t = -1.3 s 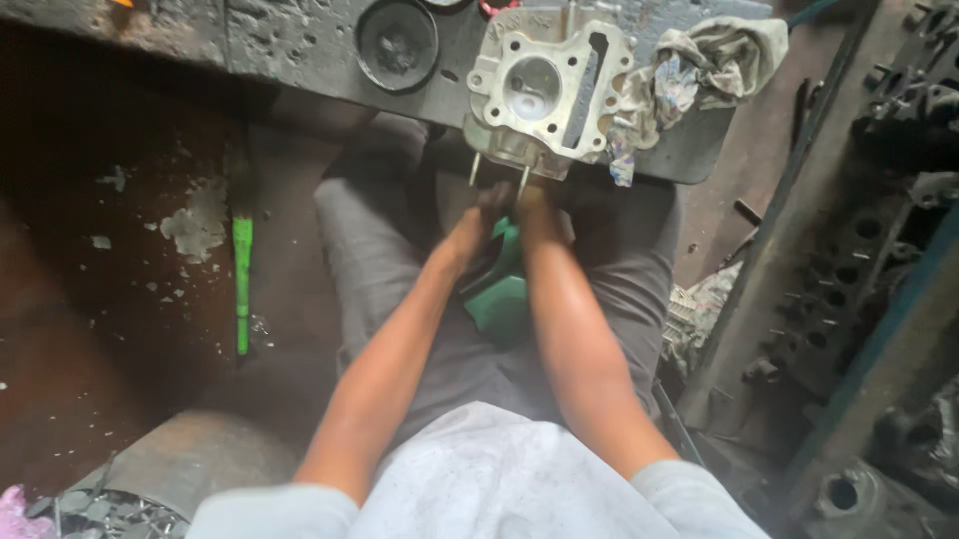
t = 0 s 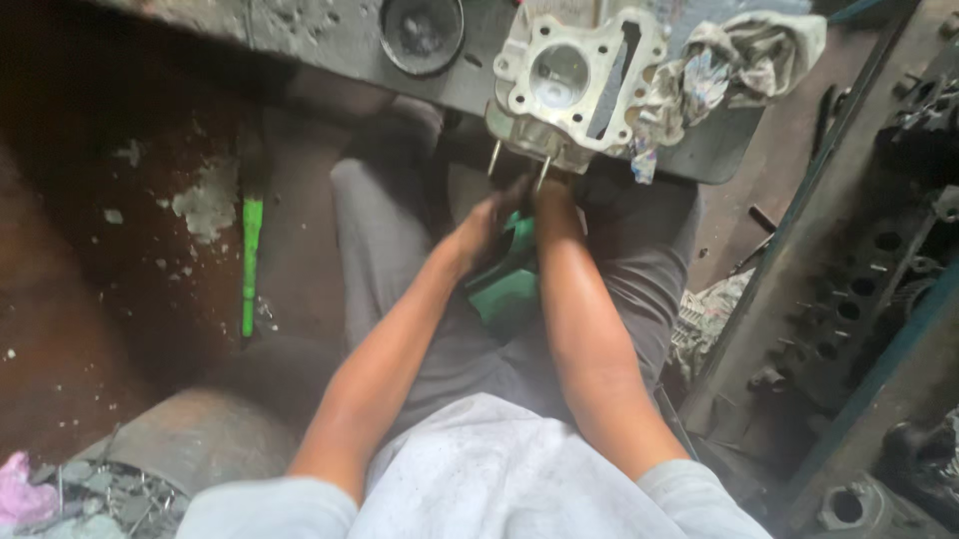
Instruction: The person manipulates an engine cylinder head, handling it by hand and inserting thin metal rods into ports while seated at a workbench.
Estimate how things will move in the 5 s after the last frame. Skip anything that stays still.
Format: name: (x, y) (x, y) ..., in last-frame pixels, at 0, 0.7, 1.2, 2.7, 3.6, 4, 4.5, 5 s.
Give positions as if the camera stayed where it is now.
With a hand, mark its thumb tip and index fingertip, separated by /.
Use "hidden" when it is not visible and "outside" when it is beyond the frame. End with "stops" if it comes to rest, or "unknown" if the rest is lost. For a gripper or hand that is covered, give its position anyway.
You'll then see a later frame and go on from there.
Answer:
round metal engine valve: (553, 93) (527, 93) (525, 102) (540, 88) (528, 86) (531, 84) (537, 83) (529, 86)
thin dark valve lapping tool: (532, 187) (503, 180) (503, 187) hidden (521, 189) (524, 190) (528, 186) (519, 186)
left hand: (496, 186)/(517, 180) (489, 166)/(497, 173) (494, 179)/(490, 170) (490, 13)/outside (483, 11)/outside (469, 150)/(511, 71) (485, 173)/(534, 95) (442, 173)/(425, 110)
right hand: (555, 115)/(552, 109) (477, 204)/(475, 197) (472, 208)/(470, 202) (569, 188)/(566, 183) (513, 188)/(521, 176) (520, 184)/(518, 171) (503, 178)/(526, 186) (516, 189)/(509, 175)

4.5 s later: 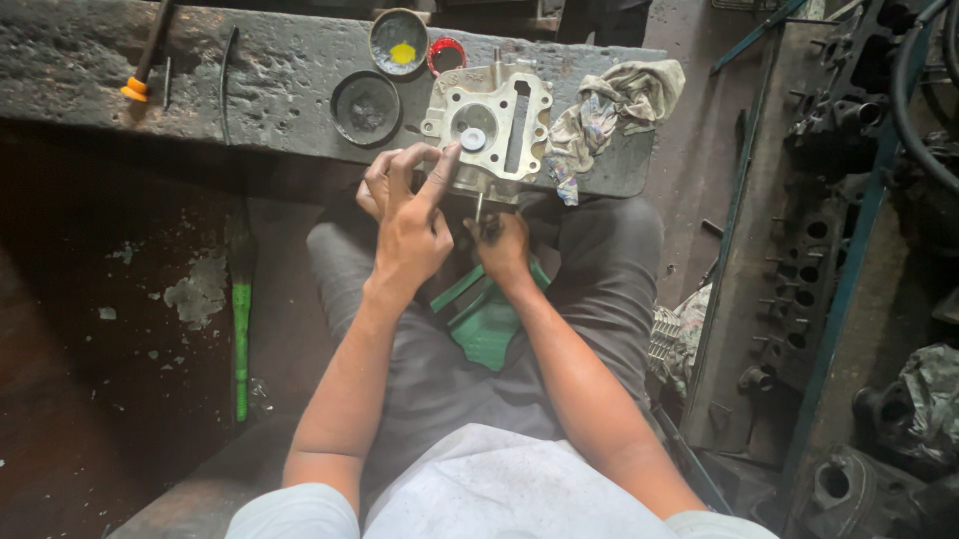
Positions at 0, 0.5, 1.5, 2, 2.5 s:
left hand: (432, 216)/(458, 148) (398, 220)/(376, 170) (478, 213)/(462, 203) (476, 199)/(495, 212) (461, 202)/(479, 205)
right hand: (464, 223)/(486, 228) (479, 232)/(471, 220) (491, 238)/(491, 225) (480, 211)/(474, 200) (495, 200)/(477, 199)

